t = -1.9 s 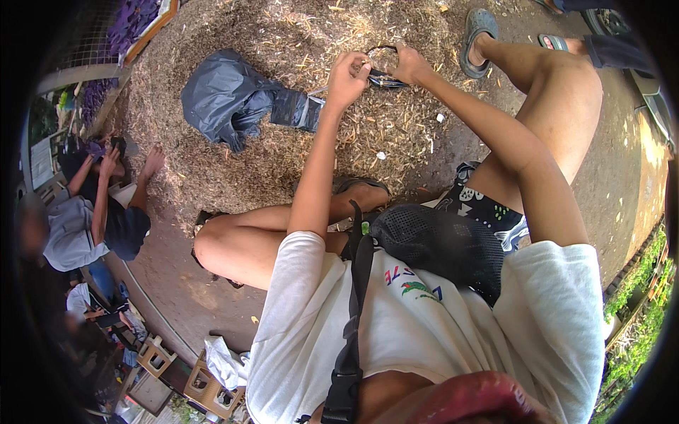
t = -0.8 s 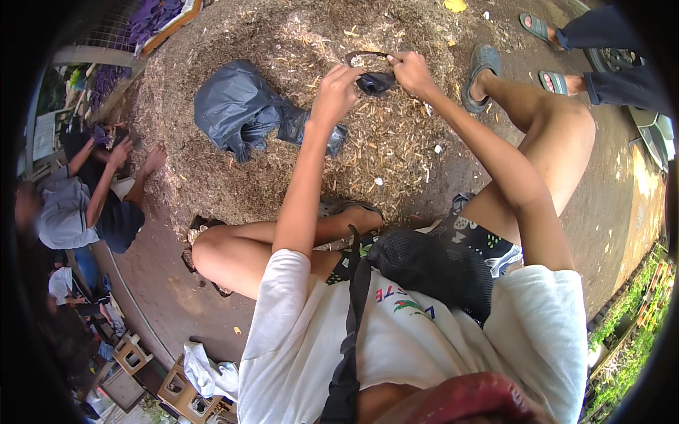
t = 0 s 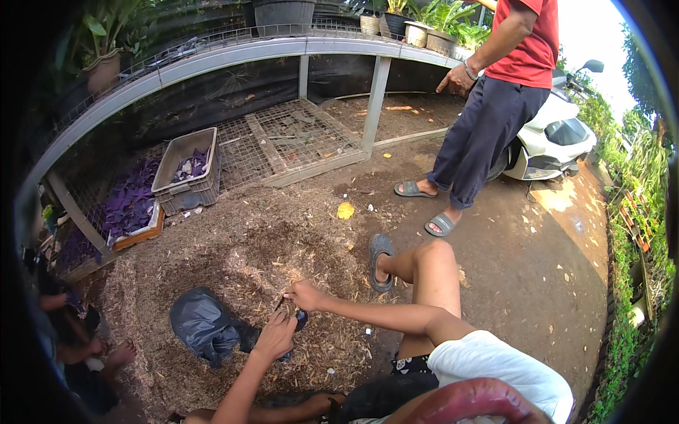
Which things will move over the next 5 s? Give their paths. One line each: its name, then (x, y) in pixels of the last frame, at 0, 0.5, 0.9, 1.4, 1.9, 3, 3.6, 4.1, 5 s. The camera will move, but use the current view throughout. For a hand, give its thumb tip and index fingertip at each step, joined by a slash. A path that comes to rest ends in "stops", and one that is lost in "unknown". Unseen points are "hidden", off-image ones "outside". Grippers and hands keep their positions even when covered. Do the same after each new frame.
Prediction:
small black plastic planting bag: (296, 315) (270, 310) (261, 301) (282, 325) (297, 320) (300, 326) (295, 325) (298, 324) (299, 314)
left hand: (288, 334)/(291, 323) (265, 316)/(264, 309) (266, 314)/(261, 305) (298, 336)/(295, 325) (311, 338)/(310, 331) (288, 335)/(284, 326) (287, 337)/(281, 334) (285, 327)/(282, 331) (283, 314)/(288, 315)
right hand: (286, 296)/(290, 297) (263, 290)/(268, 295) (258, 288)/(256, 289) (289, 316)/(286, 315) (305, 312)/(302, 301) (442, 403)/(394, 398) unknown

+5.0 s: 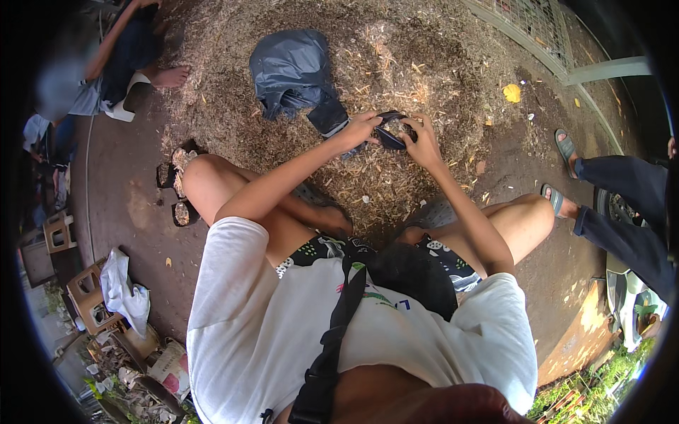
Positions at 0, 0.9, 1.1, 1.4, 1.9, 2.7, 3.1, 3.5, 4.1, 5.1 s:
small black plastic planting bag: (394, 130) (400, 144) (397, 149) (399, 145) (387, 133) (393, 132) (395, 131) (393, 130) (395, 132) (395, 138)
left hand: (380, 118)/(383, 120) (416, 125)/(410, 104) (406, 126)/(407, 112) (392, 113)/(387, 98) (378, 80)/(384, 84) (390, 106)/(374, 97) (399, 137)/(393, 130) (393, 120)/(386, 122) (390, 118)/(391, 116) (449, 107)/(451, 95)
right hand: (405, 131)/(405, 121) (414, 153)/(408, 147) (410, 153)/(405, 146) (409, 148)/(411, 134) (400, 138)/(402, 116) (407, 137)/(405, 113) (402, 135)/(402, 118) (399, 137)/(399, 117) stops

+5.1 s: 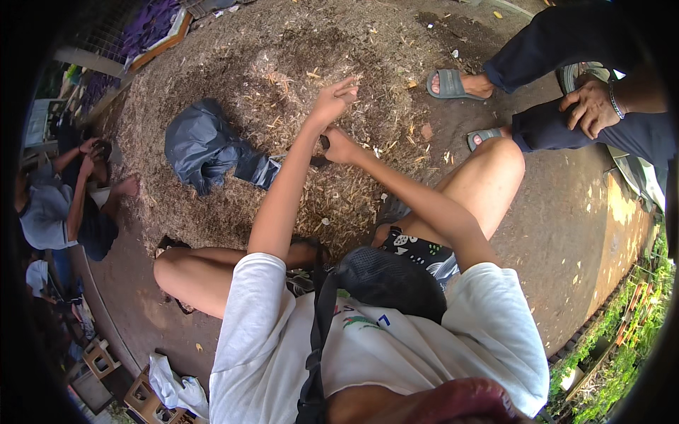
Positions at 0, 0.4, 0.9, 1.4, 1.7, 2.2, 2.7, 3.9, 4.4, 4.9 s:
left hand: (352, 95)/(351, 81) (298, 144)/(291, 149) (298, 146)/(295, 155) (271, 159)/(273, 170) (237, 188)/(215, 201) (240, 189)/(218, 196) (244, 187)/(225, 195) (314, 150)/(310, 138) (323, 157)/(318, 148) (310, 116)/(300, 106)
right hand: (323, 153)/(315, 130) (333, 146)/(322, 126) (336, 151)/(326, 139) (328, 161)/(317, 137) (327, 157)/(321, 127) (323, 158)/(316, 126) (321, 158)/(314, 126) (326, 146)/(315, 119) (333, 147)/(330, 122) (339, 160)/(336, 140)

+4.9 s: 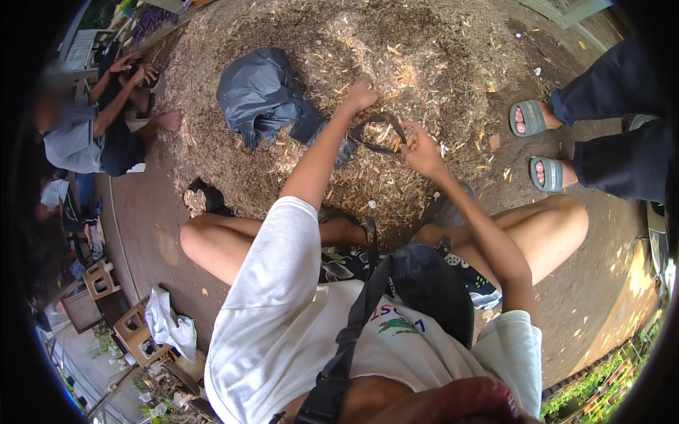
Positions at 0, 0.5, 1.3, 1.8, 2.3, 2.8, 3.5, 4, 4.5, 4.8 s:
small black plastic planting bag: (380, 134) (397, 145) (379, 137) (382, 135) (389, 130) (385, 130) (380, 136) stops
left hand: (381, 92)/(372, 78) (420, 94)/(414, 78) (353, 86)/(358, 85) (353, 113)/(357, 111) (385, 128)/(385, 110) (393, 152)/(390, 135) (396, 78)/(387, 59) (410, 85)/(403, 67) (404, 57)/(390, 39) (399, 64)/(396, 50)
right hand: (403, 146)/(405, 125) (401, 168)/(402, 144) (408, 142)/(393, 132) (409, 135)/(391, 127) (405, 135)/(391, 110) (405, 123)/(395, 105) (391, 138)/(391, 135) (391, 144)/(392, 142) stops

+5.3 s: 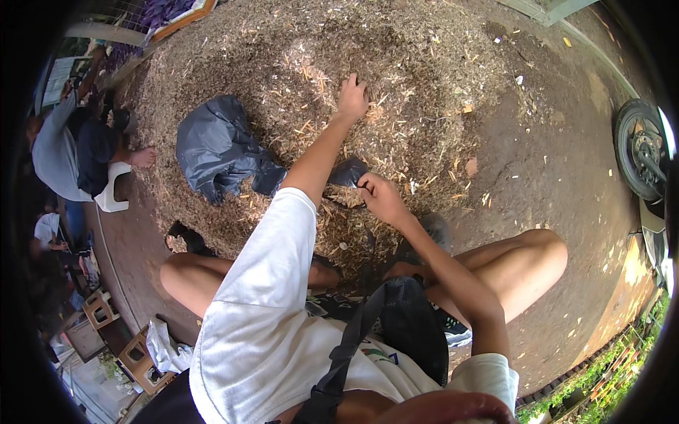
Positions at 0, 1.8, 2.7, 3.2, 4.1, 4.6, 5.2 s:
small black plastic planting bag: (347, 184) (347, 173) (350, 173) (352, 168) (358, 174) stops
left hand: (367, 97)/(365, 80) (316, 159)/(320, 158) (334, 179)/(329, 163) (330, 169)/(329, 175) (305, 189)/(297, 191) (235, 187)/(215, 185) (219, 195)/(216, 193)
right hand: (362, 190)/(362, 187) (362, 168)/(346, 151) (371, 167)/(368, 145) (375, 166)/(376, 146) (367, 176)/(362, 172) (376, 178)/(377, 159) (362, 178)/(359, 159)

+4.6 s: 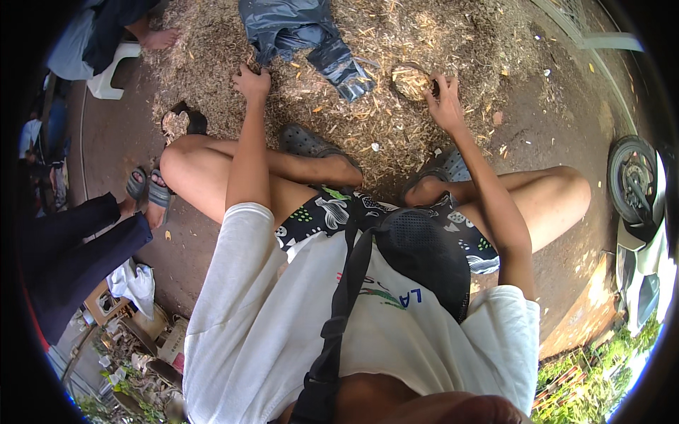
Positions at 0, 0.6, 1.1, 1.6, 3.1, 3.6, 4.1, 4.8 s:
left hand: (265, 71)/(243, 66) (250, 70)/(244, 71) (376, 68)/(377, 62) (399, 94)/(406, 81) (420, 96)/(415, 74) (415, 88)/(410, 69) (424, 96)/(418, 81) (423, 93)/(419, 78)
right hand: (425, 91)/(431, 75) (412, 87)/(415, 70) (428, 70)/(429, 79) (417, 73)/(427, 72) (428, 74)/(426, 86) (418, 65)/(422, 64) (405, 61)/(410, 63) (417, 55)/(419, 55)

